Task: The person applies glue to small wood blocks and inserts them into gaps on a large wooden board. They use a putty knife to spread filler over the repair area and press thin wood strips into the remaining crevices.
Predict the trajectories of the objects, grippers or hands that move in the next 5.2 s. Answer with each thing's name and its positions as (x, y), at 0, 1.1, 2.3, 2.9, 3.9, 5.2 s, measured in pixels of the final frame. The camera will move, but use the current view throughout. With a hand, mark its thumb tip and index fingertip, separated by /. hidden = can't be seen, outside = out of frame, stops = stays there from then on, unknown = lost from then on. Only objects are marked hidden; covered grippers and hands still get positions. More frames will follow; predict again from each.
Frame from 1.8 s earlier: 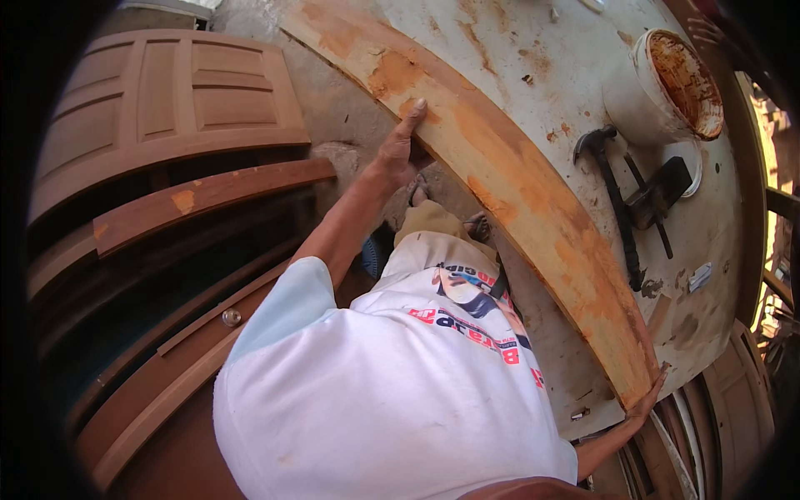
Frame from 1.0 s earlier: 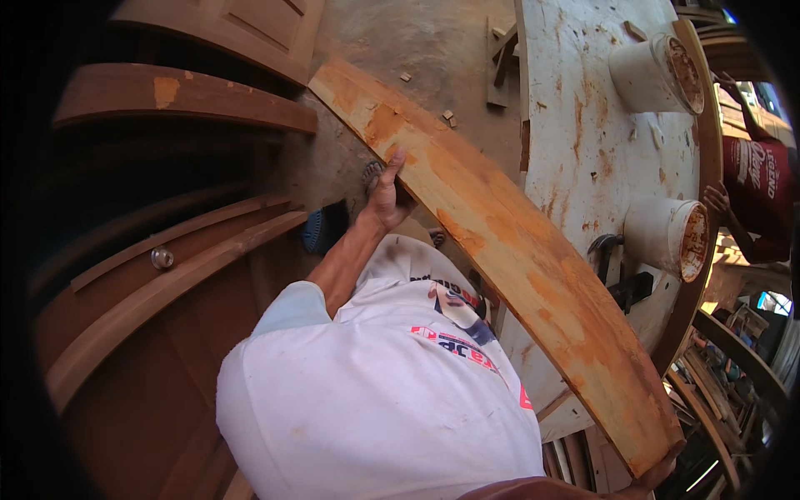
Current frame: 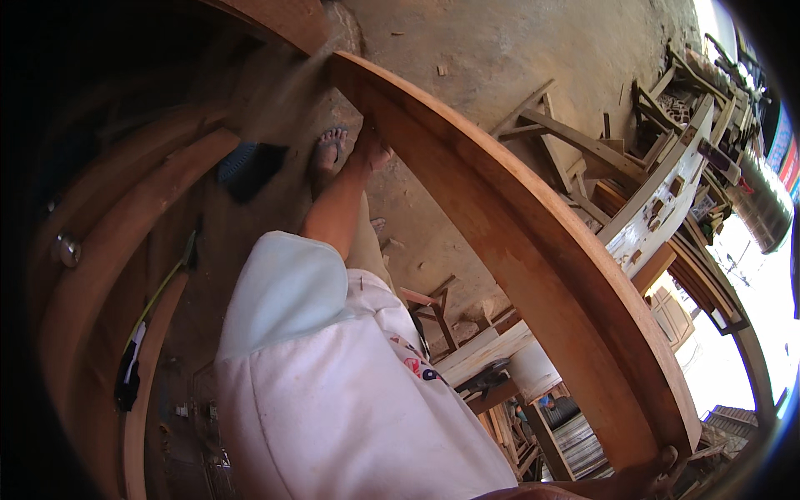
long filler-stained wooden board: (525, 244) (669, 346) hidden hidden hidden outside
putty knife with yellow handle: hidden hidden (763, 239) hidden hidden (554, 283)
left hand: (369, 111)/(391, 115) (631, 313)/(686, 241) unknown
right hand: (675, 448)/(685, 434) (696, 427)/(741, 398) unknown

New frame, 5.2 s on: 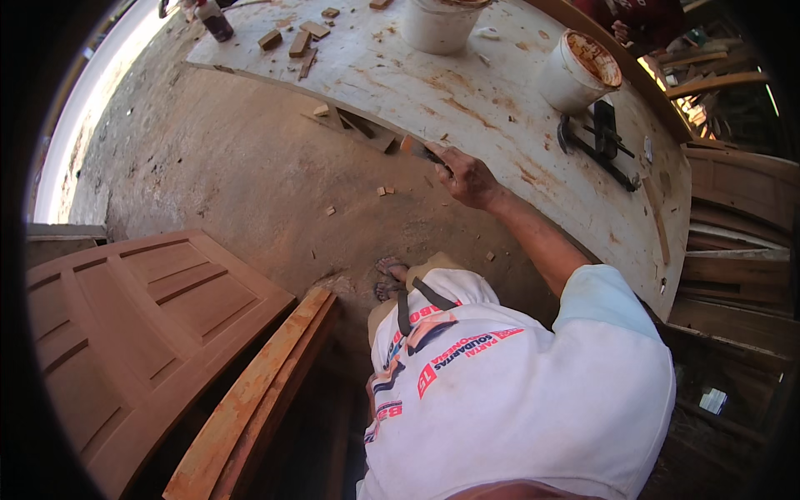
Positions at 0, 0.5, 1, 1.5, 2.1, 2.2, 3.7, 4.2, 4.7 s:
putty knife with yellow handle: (419, 149) (504, 108) stops
thin light wood strip: (658, 219) (658, 219) (658, 219) (658, 219) (658, 219) (658, 219) (656, 184) (528, 104) (536, 119)
left hand: (372, 370)/(376, 374) (315, 323)/(319, 324) (404, 246)/(397, 243) (410, 47)/(390, 47) (442, 4)/(422, 7) (442, 4)/(426, 8) (494, 165)/(490, 154) (313, 43)/(291, 38) (296, 36)/(284, 30)
right hand: (442, 170)/(433, 147) (504, 182)/(510, 169) (574, 265)/(576, 260) (580, 180)/(592, 172) (558, 142)/(588, 149) (560, 138)/(588, 146) (640, 217)/(637, 217) (539, 124)/(552, 116) (340, 19)/(353, 5)

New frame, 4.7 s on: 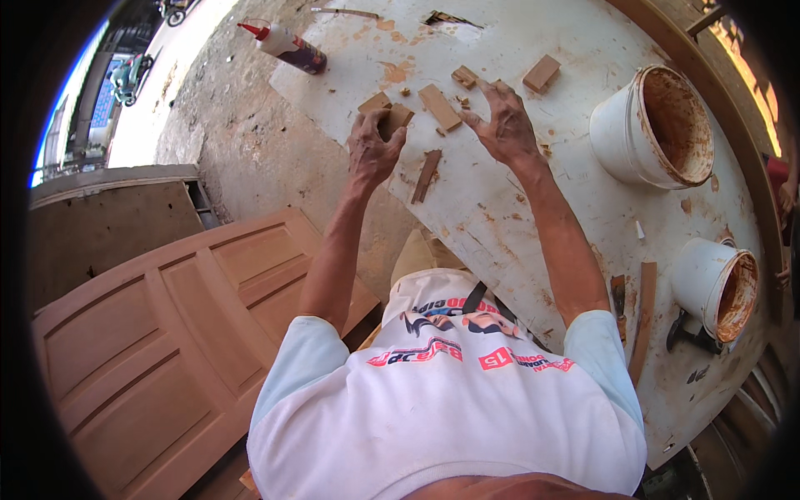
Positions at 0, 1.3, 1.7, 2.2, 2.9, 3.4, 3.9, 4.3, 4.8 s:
putty knife with yellow handle: (619, 304) (619, 304) (619, 304) (619, 304) (656, 295) hidden hidden hidden hidden
thin light wood strip: (644, 320) (644, 320) (644, 320) (644, 320) (651, 337) (657, 342) (665, 347) stops
small dark wood block: (374, 105) outside outside outside hidden hidden hidden hidden hidden
small thick wood block: (396, 120) outside outside outside hidden hidden hidden hidden hidden
tiny square wood block: (465, 77) (407, 12) (407, 12) (407, 12) hidden hidden hidden hidden hidden
left hand: (401, 131)/(384, 113) (420, 96)/(424, 66) (454, 118)/(476, 95) (422, 245)/(429, 239) (623, 308)/(643, 299) (644, 325)/(666, 323) (666, 416)/(680, 418) (667, 451)/(675, 453) (691, 433)/(699, 423)
right hand: (461, 117)/(481, 87) (502, 133)/(531, 129) (381, 166)/(395, 148) (506, 347)/(523, 344) (511, 412)/(514, 411) (543, 420)/(539, 419) (541, 444)/(535, 442) (604, 462)/(599, 461) (607, 461)/(603, 460)

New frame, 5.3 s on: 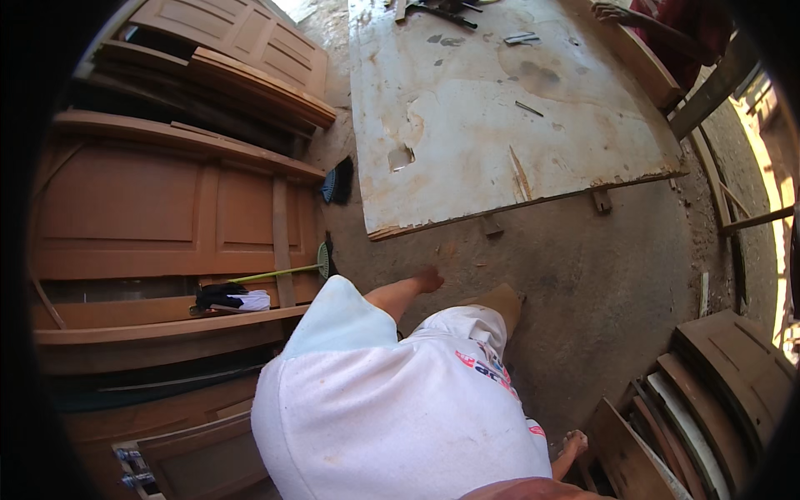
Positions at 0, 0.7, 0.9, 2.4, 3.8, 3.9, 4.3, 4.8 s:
left hand: (447, 281)/(440, 278) (660, 257)/(653, 250) (644, 269)/(633, 267) (771, 241)/(767, 240) unknown
right hand: (577, 431)/(575, 432) (619, 402)/(615, 405) (678, 365)/(672, 368) (789, 325)/(786, 328) unknown

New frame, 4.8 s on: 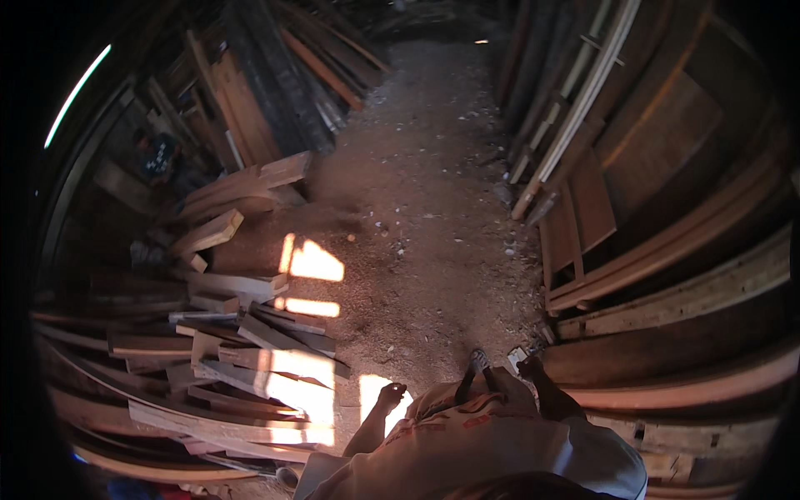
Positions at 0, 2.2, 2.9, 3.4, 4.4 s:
thick pinkish timber plank: hidden (269, 116) (269, 116) (269, 116) (261, 98)
left hand: (402, 383)/(405, 386) (301, 129)/(299, 134) (275, 184)/(278, 186) (245, 187)/(246, 187) (248, 181)/(250, 183)
right hand: (514, 362)/(518, 370) (368, 139)/(374, 139) (290, 130)/(294, 130) (293, 142)/(296, 142) (251, 77)/(254, 74)

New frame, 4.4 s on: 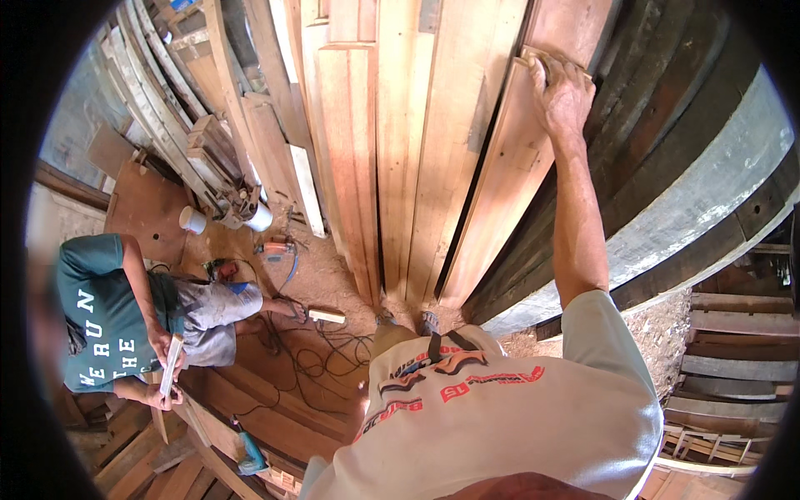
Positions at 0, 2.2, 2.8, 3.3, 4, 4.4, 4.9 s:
thick pinkish timber plank: (506, 175) (359, 341) (463, 258) (487, 254) (504, 248) (500, 236) (505, 247)
thick pale timber plank: hidden (512, 228) (517, 198) (516, 191) (529, 150) (536, 126) (533, 163)
left hand: (366, 378)/(368, 379) (327, 296)/(332, 244) (390, 295)/(419, 241) (449, 277)/(451, 268) (482, 223)/(479, 216) (472, 216)/(476, 208) (466, 266)/(473, 244)
right hand: (536, 64)/(549, 56) (587, 119)/(584, 112) (595, 289)/(560, 189) (599, 261)/(569, 204) (590, 242)/(587, 153) (569, 209)/(573, 152) (549, 317)/(580, 215)

